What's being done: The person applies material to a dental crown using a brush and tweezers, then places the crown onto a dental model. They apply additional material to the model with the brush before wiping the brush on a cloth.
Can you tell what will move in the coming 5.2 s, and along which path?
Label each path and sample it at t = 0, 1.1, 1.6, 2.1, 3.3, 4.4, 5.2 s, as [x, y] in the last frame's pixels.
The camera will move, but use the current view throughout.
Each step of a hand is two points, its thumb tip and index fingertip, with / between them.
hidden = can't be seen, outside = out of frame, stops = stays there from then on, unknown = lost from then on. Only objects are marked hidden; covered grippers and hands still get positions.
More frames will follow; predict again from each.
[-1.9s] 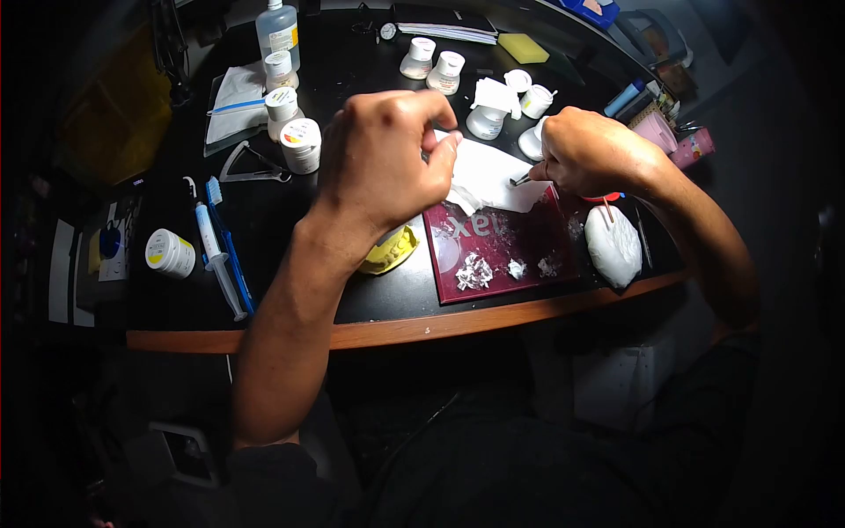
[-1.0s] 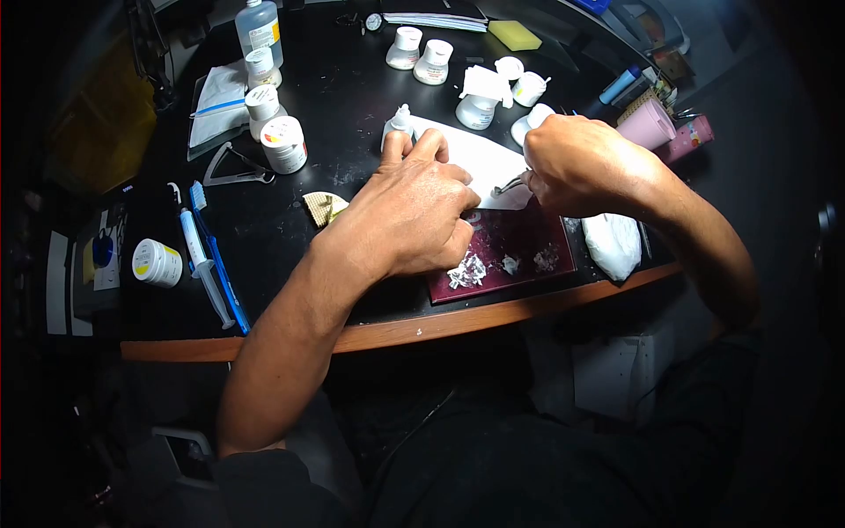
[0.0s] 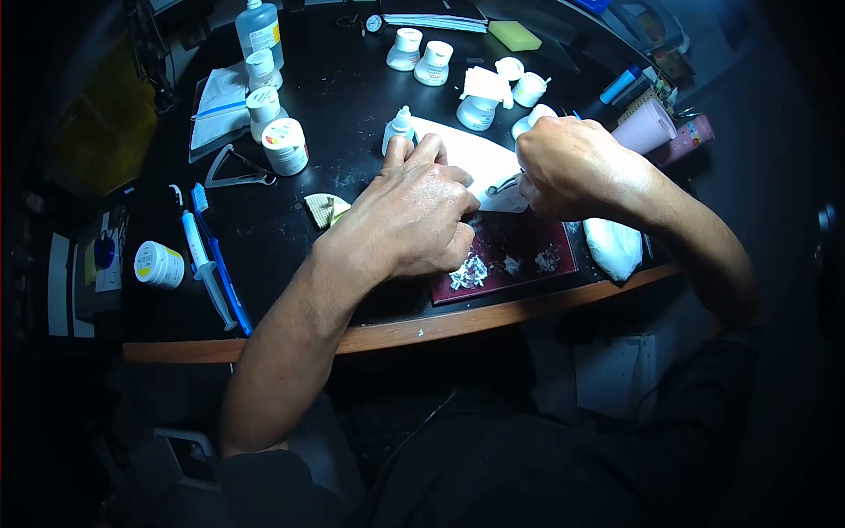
small white dental crown: [491, 191] [495, 191] [495, 191] [495, 191] [498, 182] [541, 165] [534, 165]
metal tweezers: [507, 183] [594, 250] [585, 249] [587, 229] stops
left hand: [441, 234]/[459, 210] [438, 183]/[459, 159] [447, 189]/[464, 172] [438, 184]/[456, 167] [423, 137]/[428, 126] [517, 177]/[524, 160] [508, 177]/[526, 159]
right hand: [542, 185]/[552, 178] [604, 264]/[605, 264] [592, 255]/[598, 254] [514, 198]/[512, 188] [512, 193]/[510, 184] [540, 184]/[544, 167] [533, 187]/[535, 170]

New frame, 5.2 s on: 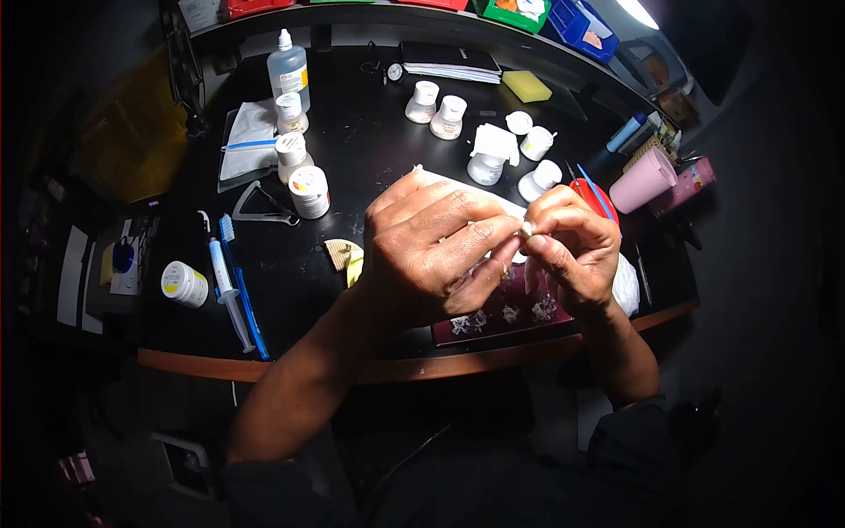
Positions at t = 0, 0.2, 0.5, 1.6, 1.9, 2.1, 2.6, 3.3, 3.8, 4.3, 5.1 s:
small white dental crown: [527, 228] [525, 227] [519, 227] [422, 138] [415, 134] [418, 135] [430, 146] [481, 208] [486, 212] stops
yellow dental model: [354, 267] [354, 267] [354, 267] [383, 291] [386, 292] [383, 295] [446, 267] [543, 222] [545, 218] [539, 219] [534, 219]
left hand: [503, 239]/[518, 225] [503, 237]/[516, 223] [499, 236]/[507, 223] [416, 159]/[411, 139] [413, 156]/[406, 136] [412, 158]/[407, 137] [421, 166]/[422, 145] [479, 217]/[493, 202] [476, 216]/[493, 203] [478, 222]/[492, 207] [475, 226]/[491, 209]
right hand: [526, 247]/[528, 233] [525, 244]/[525, 232] [521, 246]/[519, 232] [393, 314]/[398, 286] [394, 302]/[402, 272] [395, 295]/[422, 276] [444, 261]/[464, 243] [532, 232]/[525, 220] [524, 260]/[527, 226] [514, 265]/[525, 227] [511, 267]/[521, 229]

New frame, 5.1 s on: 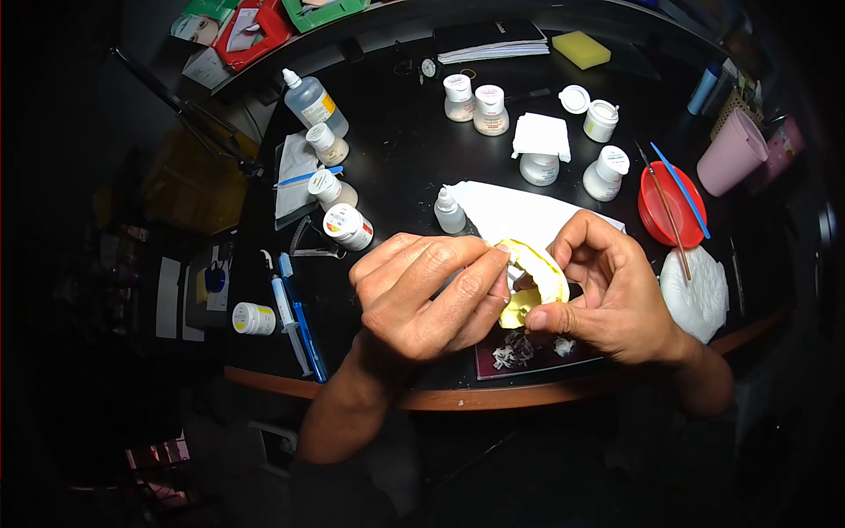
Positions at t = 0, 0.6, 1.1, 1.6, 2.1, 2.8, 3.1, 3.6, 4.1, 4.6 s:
yellow dental model: [533, 280] [534, 279] [534, 279] [535, 278] [536, 276] [529, 270] [529, 268] stops
left hand: [493, 266]/[500, 251] [494, 265]/[499, 249] [493, 266]/[503, 247] [495, 266]/[505, 246] [501, 261]/[487, 215] [503, 270]/[509, 231] [509, 268]/[513, 233] [507, 268]/[514, 239] [508, 266]/[513, 233] [503, 271]/[509, 210]
right hand: [529, 320]/[551, 265] [530, 319]/[550, 265] [531, 316]/[549, 264] [533, 313]/[553, 263] [537, 316]/[553, 260] [538, 313]/[550, 258] [536, 312]/[550, 256] [535, 313]/[551, 258] [539, 303]/[554, 253] [550, 283]/[551, 244]

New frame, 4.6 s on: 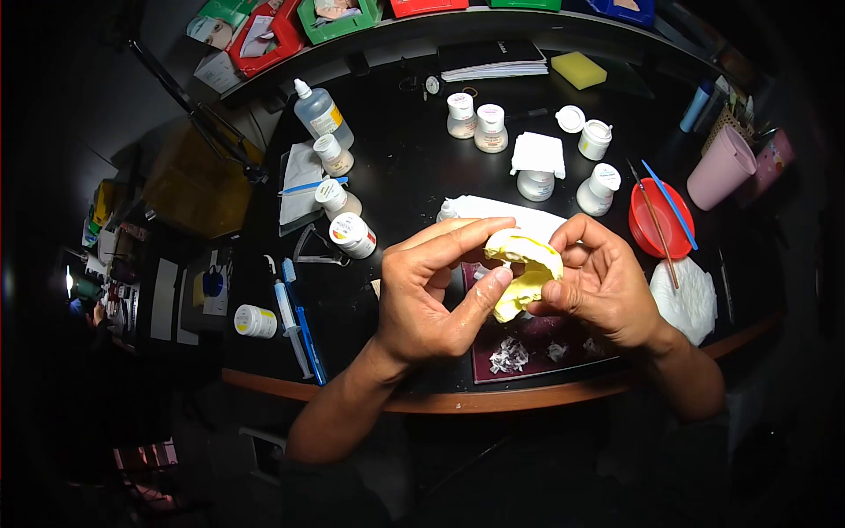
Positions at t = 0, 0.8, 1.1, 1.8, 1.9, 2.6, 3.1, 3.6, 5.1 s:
yellow dental model: [526, 269] [522, 270] [519, 271] [522, 264] [522, 264] [516, 261] [512, 259] [502, 252] [515, 265]
wooden-handled fine brush: [657, 224] [657, 224] [657, 224] [660, 230] [672, 236] [736, 351] [562, 389] [621, 335] [587, 368]
right hand: [545, 288]/[546, 253] [543, 282]/[543, 249] [543, 292]/[546, 248] [666, 231]/[651, 218] [670, 234]/[663, 221] [732, 328]/[731, 331] [545, 393]/[549, 388] [581, 308]/[582, 295] [554, 330]/[572, 330]

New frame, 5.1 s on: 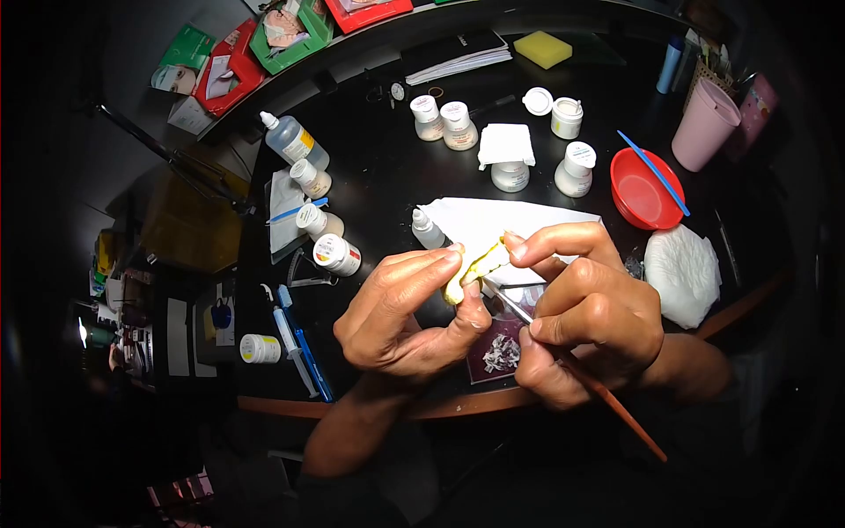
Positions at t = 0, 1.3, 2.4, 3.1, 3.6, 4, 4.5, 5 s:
wooden-handled fine brush: [570, 363] [560, 351] [574, 354] [566, 379] [569, 381] [563, 379] [560, 377] [557, 373]
left hand: [483, 287]/[455, 254] [463, 268]/[445, 233] [479, 281]/[456, 244] [475, 290]/[453, 254] [477, 292]/[450, 260] [482, 298]/[452, 267] stops
right hand: [528, 328]/[542, 328] [517, 315]/[537, 316] [532, 319]/[547, 321] [514, 356]/[533, 346] [529, 358]/[546, 362] [521, 352]/[539, 355] [509, 365]/[531, 353] [503, 379]/[529, 351]

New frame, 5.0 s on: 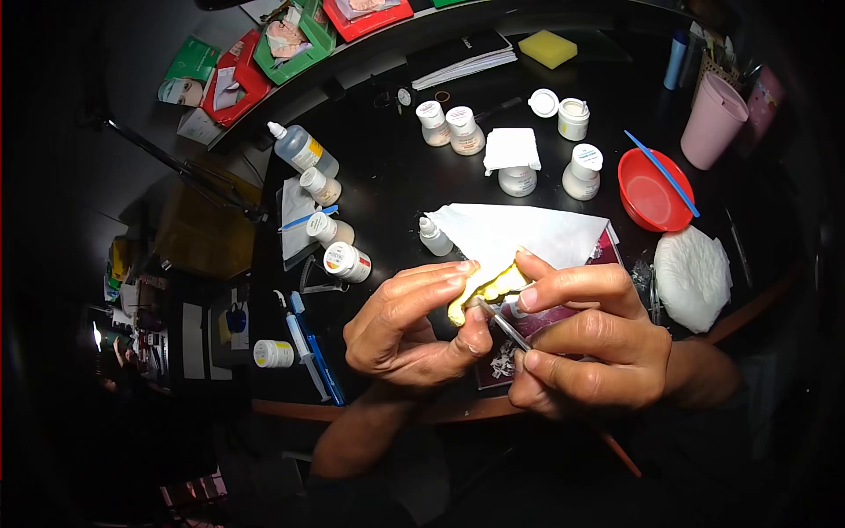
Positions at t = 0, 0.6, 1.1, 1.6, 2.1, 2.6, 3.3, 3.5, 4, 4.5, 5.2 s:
wooden-handled fine brush: [557, 383] [557, 383] [557, 383] [559, 382] [558, 376] [562, 370] [566, 346] [566, 343] [573, 341] [572, 342] [581, 337]
left hand: [489, 308]/[456, 277] [488, 307]/[457, 278] [487, 308]/[459, 277] [489, 308]/[458, 279] [481, 297]/[456, 264] [482, 293]/[458, 256] [481, 285]/[452, 227] [484, 289]/[445, 219] [486, 293]/[447, 222] stops
right hand: [503, 389]/[529, 361] [521, 358]/[542, 361] [525, 355]/[541, 359] [530, 350]/[545, 359] [522, 349]/[536, 352] [522, 341]/[537, 342] [529, 326]/[536, 323] [528, 321]/[534, 319] [530, 319]/[541, 316] [529, 318]/[540, 317] [537, 312]/[545, 310]

